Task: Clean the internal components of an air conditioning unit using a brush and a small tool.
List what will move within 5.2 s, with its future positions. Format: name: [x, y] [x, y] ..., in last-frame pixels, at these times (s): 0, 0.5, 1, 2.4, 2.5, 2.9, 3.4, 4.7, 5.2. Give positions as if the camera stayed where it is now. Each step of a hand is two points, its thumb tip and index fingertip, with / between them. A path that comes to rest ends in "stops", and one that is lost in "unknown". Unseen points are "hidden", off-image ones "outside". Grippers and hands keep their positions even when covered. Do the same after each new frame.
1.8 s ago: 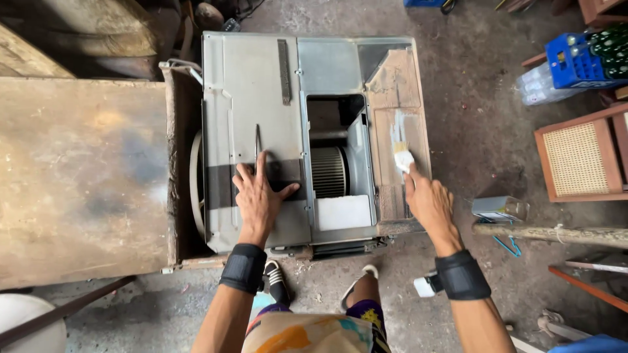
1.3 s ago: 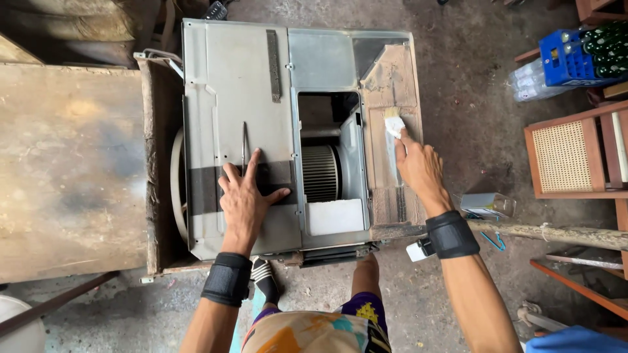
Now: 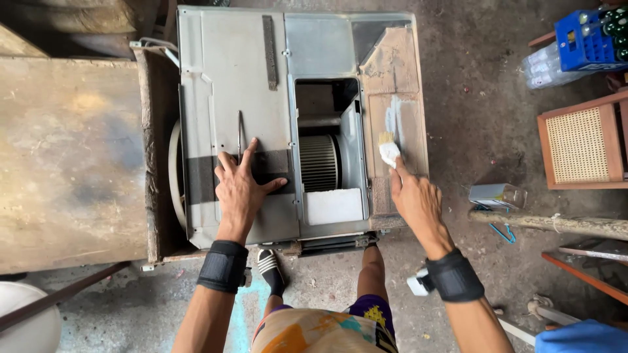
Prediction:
white-handled paintbrush: [390, 154] [394, 122] [394, 115] [427, 167] [425, 164] [422, 144] [421, 138] [420, 174] [417, 104]
right hand: [394, 169]/[400, 155] [396, 141]/[403, 128] [395, 127]/[403, 115] [434, 183]/[437, 174] [433, 177]/[436, 166] [430, 160]/[433, 146] [429, 157]/[433, 144] [429, 191]/[431, 178] [423, 120]/[426, 110]

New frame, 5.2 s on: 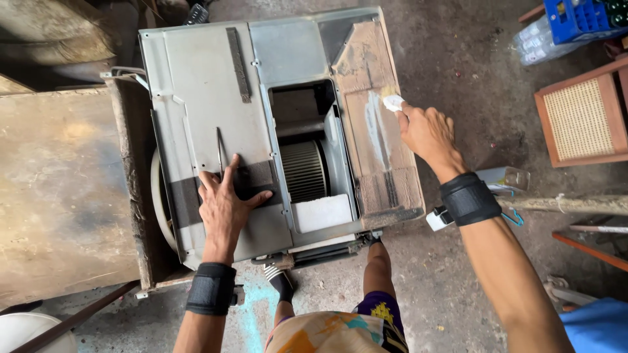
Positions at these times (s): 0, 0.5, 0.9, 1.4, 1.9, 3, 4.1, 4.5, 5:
white-handled paintbrush: [394, 103] [395, 113] [404, 172] [401, 122] [402, 109] [418, 92] [400, 101] [405, 110] [406, 133]
thin metal screwdriver: [220, 153] [220, 157] [221, 157] [222, 160] [222, 159] [154, 166] [142, 192] [151, 183] [143, 178]
grey metal air conditioning unit: [278, 138] [278, 138] [278, 138] [278, 138] [278, 138] [286, 139] [281, 141] [279, 132] [275, 123]
left hand: [272, 199]/[234, 158] [271, 201]/[233, 161] [272, 199]/[233, 160] [273, 201]/[235, 162] [271, 201]/[234, 161] [194, 190]/[161, 185] [172, 203]/[166, 226] [175, 200]/[173, 222] [167, 193]/[165, 214]
right hand: [401, 118]/[404, 107] [399, 134]/[405, 121] [413, 188]/[415, 174] [415, 141]/[415, 125] [411, 111]/[415, 103] [419, 83]/[423, 85] [403, 95]/[408, 97] [396, 100]/[401, 99] [394, 111]/[402, 116]

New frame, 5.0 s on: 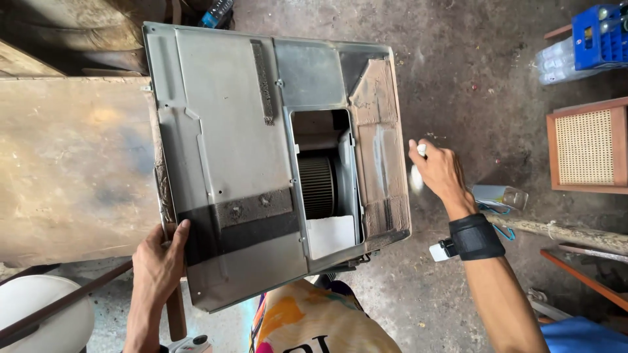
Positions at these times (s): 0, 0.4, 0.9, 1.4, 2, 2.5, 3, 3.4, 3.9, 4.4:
white-handled paintbrush: [418, 169] [409, 153] [420, 178] [405, 190] [412, 195] [421, 195] [425, 191] [418, 182] [416, 174] [413, 170]
right hand: [409, 146]/[416, 150] [412, 162]/[416, 160] [418, 191]/[421, 185] [411, 198]/[414, 191] [419, 193]/[427, 190] [422, 192]/[432, 190] [422, 186]/[428, 186] [419, 184]/[424, 184] [419, 180]/[424, 180] [413, 160]/[419, 162]

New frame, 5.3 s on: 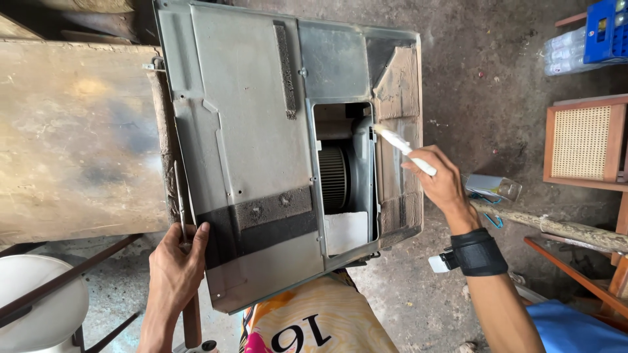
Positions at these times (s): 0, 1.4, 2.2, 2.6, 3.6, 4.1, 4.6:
white-handled paintbrush: [402, 148] [428, 138] [432, 181] [439, 200] [435, 188] [415, 205] [428, 213]
right hand: [407, 165]/[412, 155] [433, 128]/[440, 127] [433, 157]/[437, 159] [440, 190]/[444, 189] [441, 195]/[444, 190] [434, 207]/[434, 205] [444, 216]/[443, 213]

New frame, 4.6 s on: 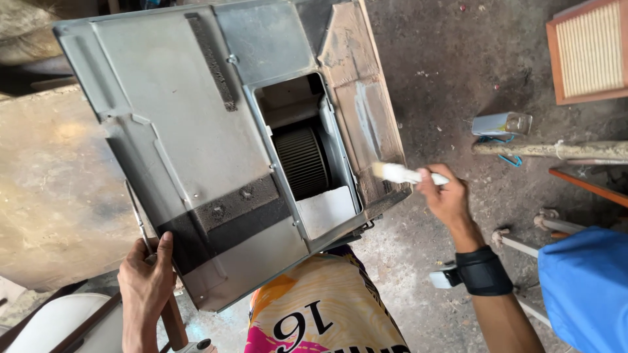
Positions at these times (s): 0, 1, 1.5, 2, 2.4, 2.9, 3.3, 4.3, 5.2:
white-handled paintbrush: [405, 175] [419, 187] [418, 201] [417, 194] [419, 172] [422, 166] [427, 200] [418, 167] [417, 191]
right hand: [421, 175]/[420, 172] [417, 179]/[423, 178] [414, 185]/[419, 184] [418, 185]/[423, 181] [421, 179]/[428, 178] stops

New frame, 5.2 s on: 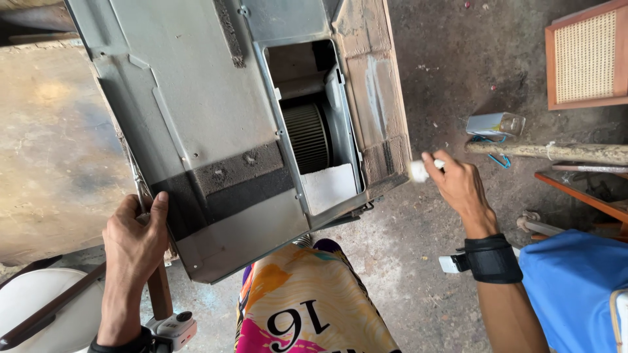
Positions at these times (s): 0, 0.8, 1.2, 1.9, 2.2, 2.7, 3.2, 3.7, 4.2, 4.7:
white-handled paintbrush: [422, 170] [424, 140] [421, 165] [420, 138] [405, 87] [409, 116] [403, 112] [413, 111] [384, 77] [373, 124]
right hand: [428, 159]/[435, 158] [427, 149]/[434, 142] [425, 156]/[431, 152] [422, 130]/[429, 128] [409, 104]/[415, 93] [409, 99]/[416, 97] [404, 102]/[411, 98] [406, 86]/[415, 81] [388, 82]/[394, 68] [393, 141]/[381, 123]

